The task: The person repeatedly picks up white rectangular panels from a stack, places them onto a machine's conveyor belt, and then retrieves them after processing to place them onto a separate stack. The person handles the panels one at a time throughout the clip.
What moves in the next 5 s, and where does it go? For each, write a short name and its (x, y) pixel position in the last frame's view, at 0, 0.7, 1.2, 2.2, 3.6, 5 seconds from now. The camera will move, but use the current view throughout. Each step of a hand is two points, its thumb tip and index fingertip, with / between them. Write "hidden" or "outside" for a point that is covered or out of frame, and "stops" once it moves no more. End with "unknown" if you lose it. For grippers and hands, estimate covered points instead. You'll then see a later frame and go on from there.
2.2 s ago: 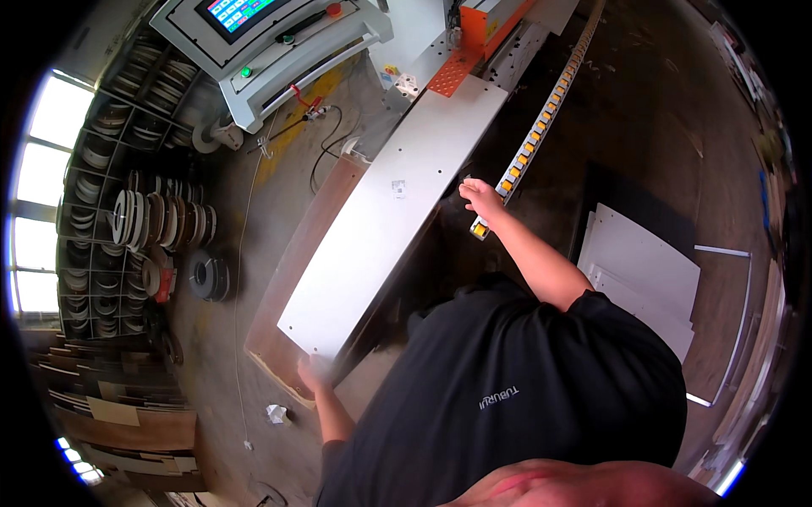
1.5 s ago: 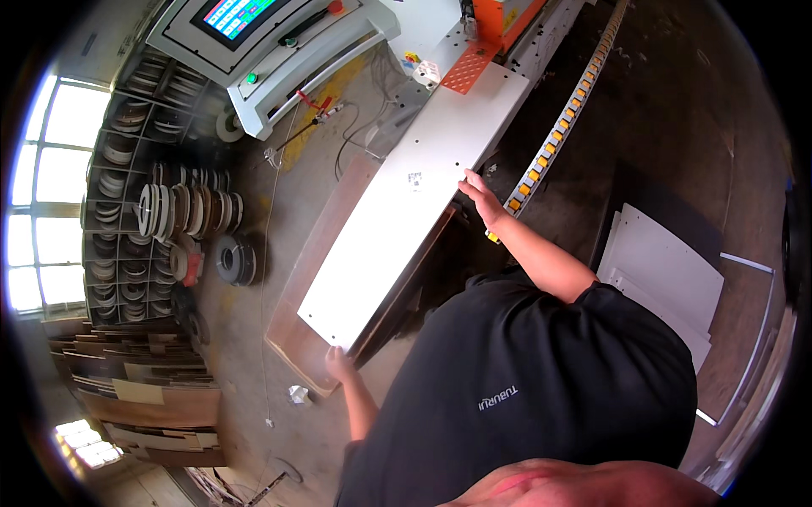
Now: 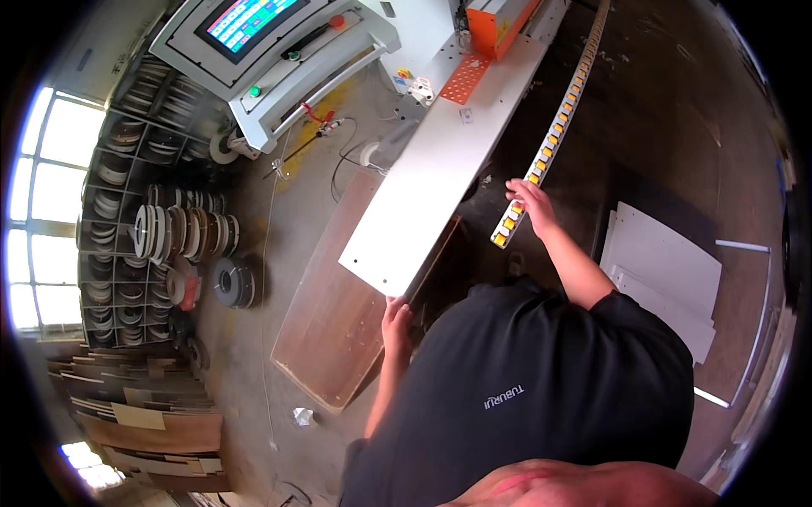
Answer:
long narrow white panel: (454, 134) (486, 128) (702, 249) hidden hidden hidden
long narrow white panel: (667, 308) (667, 308) (667, 308) (662, 310) (600, 290) (415, 225)
left hand: (405, 308)/(406, 297) (418, 235)/(412, 214) (608, 451)/(664, 441) (733, 259)/(730, 256) (488, 251)/(484, 259) (347, 360)/(344, 360)
right hand: (521, 186)/(513, 182) (550, 358)/(551, 345) (551, 352)/(549, 350) (606, 323)/(600, 325) (601, 322)/(592, 320) (472, 203)/(478, 190)

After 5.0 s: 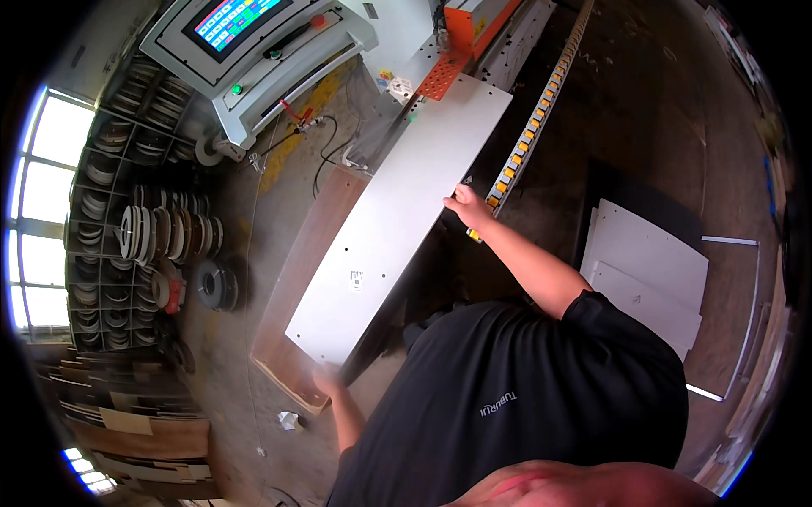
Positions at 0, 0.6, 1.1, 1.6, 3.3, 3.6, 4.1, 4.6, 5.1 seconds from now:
long narrow white panel: (387, 222) (381, 214) (398, 187) (424, 151) (476, 76) hidden hidden hidden hidden
long narrow white panel: (647, 304) (647, 304) (647, 304) (647, 304) (647, 304) (647, 295) (653, 285) (624, 275) (571, 260)
left hand: (327, 361)/(323, 362) (326, 366)/(324, 364) (341, 346)/(336, 343) (366, 318)/(353, 304) (564, 294)/(555, 292) (581, 297)/(566, 285) (562, 280)/(557, 276) (490, 262)/(487, 262) (398, 262)/(405, 277)
right hand: (446, 199)/(452, 187) (427, 194)/(437, 180) (446, 157)/(451, 151) (493, 196)/(487, 188) (519, 400)/(512, 401) (501, 407)/(495, 406) (526, 390)/(520, 393) (600, 318)/(589, 319) (595, 291)/(586, 291)

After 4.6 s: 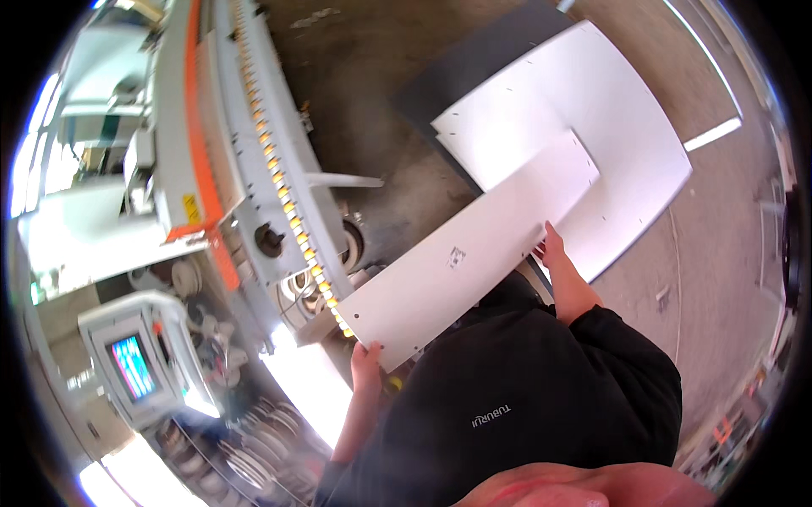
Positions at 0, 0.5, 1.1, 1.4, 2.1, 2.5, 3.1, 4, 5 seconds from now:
long narrow white panel: (469, 251) (392, 320) (292, 392) (287, 400) (285, 370) (278, 365) (271, 328) (237, 324) (233, 253)
left hand: (375, 340)/(377, 336) (338, 385)/(354, 385) (378, 441)/(381, 439) (368, 434)/(359, 439) (317, 321)/(292, 309) (309, 323)/(284, 310) (295, 293)/(271, 280) (333, 363)/(320, 358) (326, 317)/(322, 309)
right hand: (546, 221)/(540, 227) (504, 223)/(500, 227) (332, 296)/(337, 297) (317, 322)/(321, 319) (552, 286)/(558, 281) (523, 279)/(524, 279) (526, 284)/(529, 284) (513, 276)/(515, 271) (536, 326)/(539, 324)

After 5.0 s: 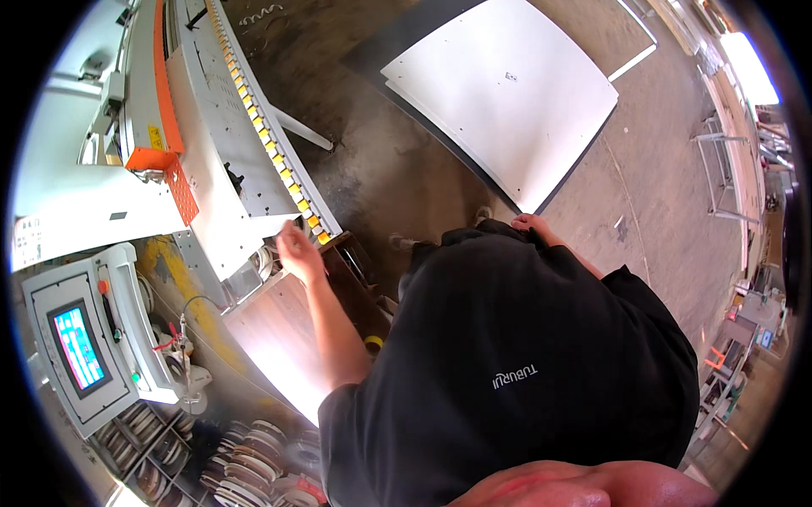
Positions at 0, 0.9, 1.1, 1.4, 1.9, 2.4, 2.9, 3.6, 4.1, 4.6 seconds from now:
large wide white panel: (505, 91) (505, 91) (505, 91) (509, 101) (508, 114) (502, 136) (507, 141) (522, 163) (477, 177) (421, 240)
left hand: (295, 230)/(290, 222) (459, 218)/(459, 219) (458, 181)/(459, 180) (446, 134)/(444, 139) (465, 180)/(463, 186) (402, 136)/(390, 131) (397, 128)/(390, 140) (381, 165)/(368, 183) (331, 266)/(335, 284) (334, 372)/(336, 374)
right hand: (513, 222)/(515, 224) (542, 233)/(538, 240) (531, 215)/(532, 220) (525, 199)/(530, 207) (540, 237)/(545, 243) (571, 227)/(569, 235) (589, 201)/(582, 215) (616, 227)/(605, 239) (598, 194)/(589, 202) (578, 186)/(566, 190)

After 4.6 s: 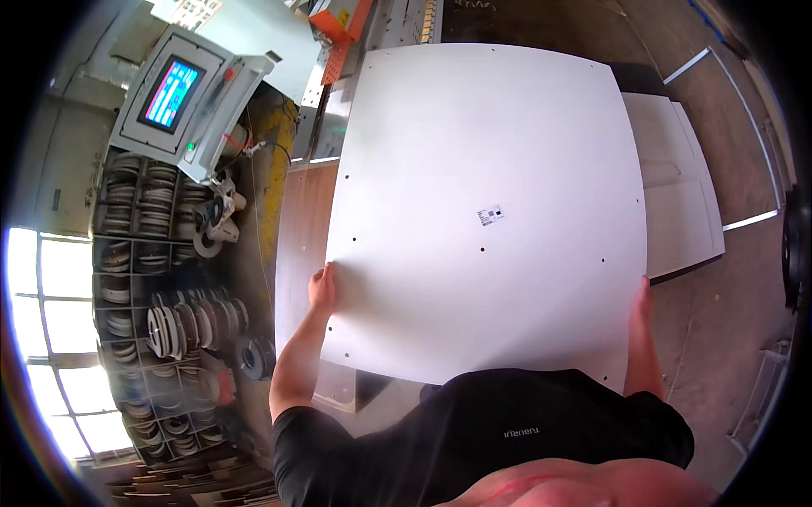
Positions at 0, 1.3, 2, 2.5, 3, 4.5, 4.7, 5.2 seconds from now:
large wide white panel: (486, 218) (438, 191) (441, 133) (448, 100) (458, 73) outside stops
medium plain white panel: (679, 222) (679, 222) (679, 222) (679, 222) (679, 222) (634, 219) (640, 218) (647, 204)
left hand: (332, 265)/(332, 273) (357, 263)/(343, 243) (360, 193)/(348, 177) (367, 145)/(355, 132) (374, 104)/(364, 96) (514, 283)/(509, 281) (537, 275)/(531, 276) (571, 228)/(566, 229)
right hand: (646, 276)/(634, 279) (600, 248)/(600, 255) (594, 170)/(593, 180) (585, 124)/(587, 140) (582, 94)/(595, 114) (604, 295)/(596, 308) (604, 297)/(593, 303) (602, 263)/(591, 266)

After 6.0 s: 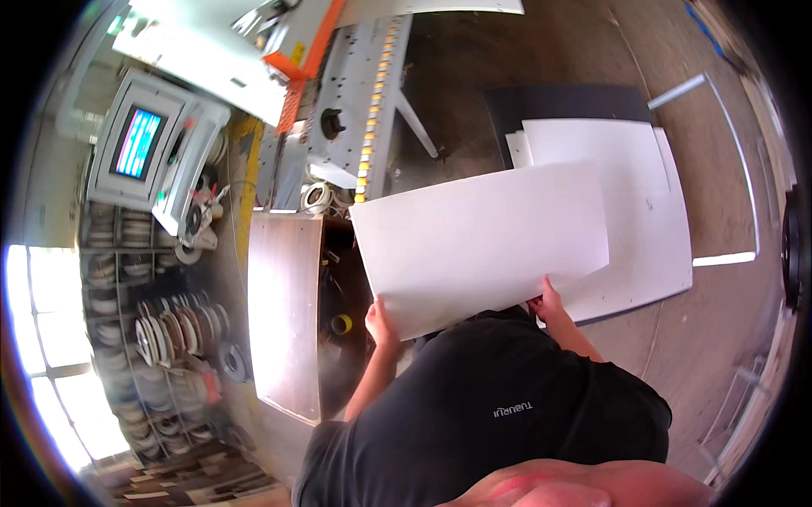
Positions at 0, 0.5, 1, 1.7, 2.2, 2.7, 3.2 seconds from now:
medium plain white panel: (480, 247) (372, 218) (330, 212) (323, 200) (334, 162) (340, 109) (340, 109)
left hand: (377, 296)/(391, 302) (343, 328)/(352, 322) (341, 328)/(359, 327) (338, 319)/(349, 313) (344, 262)/(359, 263) (366, 237)/(375, 246) (463, 218)/(459, 222)
right hand: (545, 275)/(536, 280) (441, 200)/(445, 205) (375, 210)/(385, 201) (367, 188)/(365, 187) (389, 153)/(389, 153) (537, 295)/(542, 291) (536, 291)/(531, 297)

